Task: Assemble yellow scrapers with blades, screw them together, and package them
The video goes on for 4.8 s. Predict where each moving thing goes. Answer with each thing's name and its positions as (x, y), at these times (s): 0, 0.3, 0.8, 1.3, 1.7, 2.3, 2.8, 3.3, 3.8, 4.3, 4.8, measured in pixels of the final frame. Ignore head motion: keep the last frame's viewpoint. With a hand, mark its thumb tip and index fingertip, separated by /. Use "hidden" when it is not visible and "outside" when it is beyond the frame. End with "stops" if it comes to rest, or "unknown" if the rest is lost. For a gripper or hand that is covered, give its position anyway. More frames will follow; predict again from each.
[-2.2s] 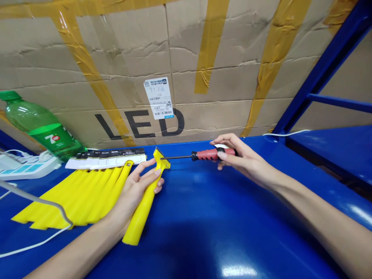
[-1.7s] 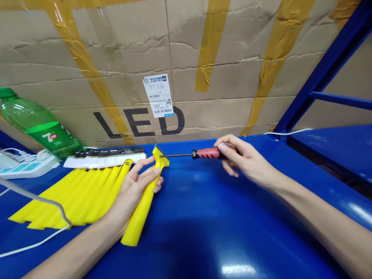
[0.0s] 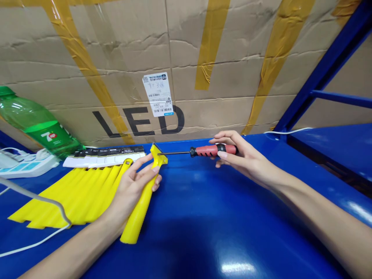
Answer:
yellow scraper: (145, 195) (146, 196) (145, 196) (149, 199) (146, 196) (146, 198) (148, 196) (144, 195) (148, 200) (154, 190) (158, 197)
red and black screwdriver: (201, 151) (202, 154) (201, 153) (204, 156) (201, 155) (203, 157) (205, 160) (204, 162) (205, 162) (209, 151) (203, 166)
left hand: (166, 167)/(158, 156) (166, 167)/(158, 157) (165, 168)/(157, 157) (167, 170)/(159, 160) (164, 167)/(156, 158) (165, 169)/(157, 160) (166, 171)/(160, 161) (166, 170)/(158, 159) (168, 171)/(159, 162) (166, 163)/(147, 147) (169, 165)/(170, 163)
right hand: (218, 148)/(216, 143) (219, 144)/(215, 146) (216, 151)/(213, 145) (221, 142)/(216, 149) (214, 149)/(213, 152) (210, 153)/(209, 153) (208, 160)/(203, 157) (208, 155)/(202, 162) (208, 158)/(201, 160) (214, 147)/(212, 146) (202, 177)/(200, 170)

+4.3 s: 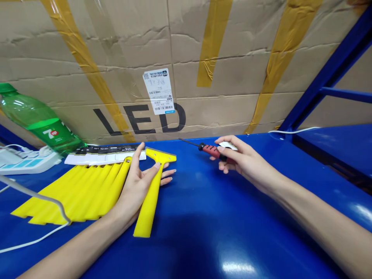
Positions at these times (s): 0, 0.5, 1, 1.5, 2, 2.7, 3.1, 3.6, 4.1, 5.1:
yellow scraper: (153, 189) (157, 196) (176, 171) (182, 171) (169, 171) (170, 174) (167, 172) (168, 172) (166, 182) (154, 180)
red and black screwdriver: (210, 150) (202, 164) (183, 180) stops
black and white packaging card: (229, 146) (229, 146) (230, 145) (225, 152) (209, 149) (195, 170) (190, 176) (185, 179) (179, 174) (167, 162)
left hand: (166, 161)/(147, 145) (169, 163)/(170, 161) (178, 157)/(171, 143) (184, 158)/(175, 142) (169, 159)/(168, 154) (173, 163)/(170, 156) (171, 163)/(168, 155) (172, 163)/(170, 155) (181, 170)/(175, 157) (175, 165)/(167, 151)
right hand: (216, 146)/(214, 145) (203, 176)/(201, 169) (226, 148)/(227, 137) (234, 156)/(222, 146) (219, 150)/(224, 145) (206, 169)/(204, 169) (197, 188)/(199, 174) (194, 205)/(189, 182) (185, 200)/(182, 188) (180, 169)/(173, 152)

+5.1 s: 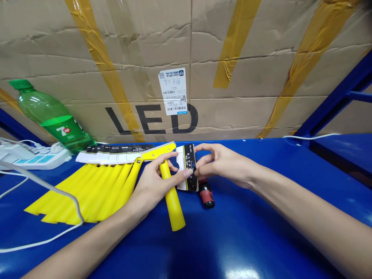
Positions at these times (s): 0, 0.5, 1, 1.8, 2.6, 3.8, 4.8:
yellow scraper: (169, 184) (175, 188) (180, 186) (159, 162) (156, 148) (186, 145) (192, 163)
black and white packaging card: (187, 167) (194, 171) (192, 165) (206, 152) (191, 158) (204, 149) (198, 133)
left hand: (192, 169)/(180, 153) (201, 181)/(184, 153) (201, 179)/(187, 150) (164, 150)/(155, 136) (163, 145)/(138, 121) (172, 150)/(161, 136) (183, 160)/(185, 160)
right hand: (197, 174)/(188, 155) (192, 180)/(205, 174) (192, 166)/(196, 166) (213, 156)/(212, 145) (203, 159)/(203, 143) (210, 153)/(216, 137) (203, 141)/(200, 129)

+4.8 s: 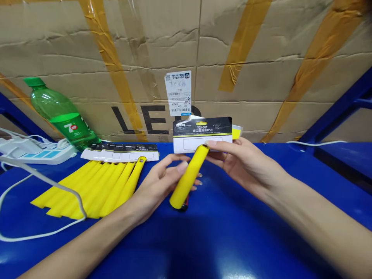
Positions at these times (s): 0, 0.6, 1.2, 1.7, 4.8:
yellow scraper: (195, 164) (193, 170) (106, 162) (116, 189) (124, 211)
black and white packaging card: (202, 135) (207, 142) (141, 139) (144, 153) (148, 151)
left hand: (187, 161)/(188, 161) (192, 180)/(189, 165) (135, 168)/(146, 164) (149, 172)/(147, 174) (162, 171)/(166, 168)
right hand: (207, 142)/(204, 131) (212, 145)/(211, 142) (151, 139)/(158, 140) (157, 149)/(157, 144) unknown

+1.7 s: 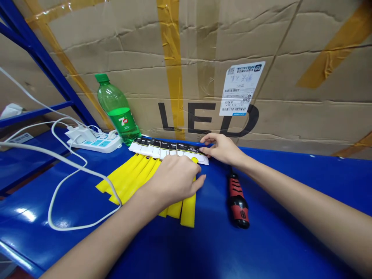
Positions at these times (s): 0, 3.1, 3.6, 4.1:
yellow scraper: (190, 194) (227, 232) stops
left hand: (203, 175)/(195, 176) (223, 178)/(223, 174) (223, 179)/(225, 175) (226, 182)/(227, 178)

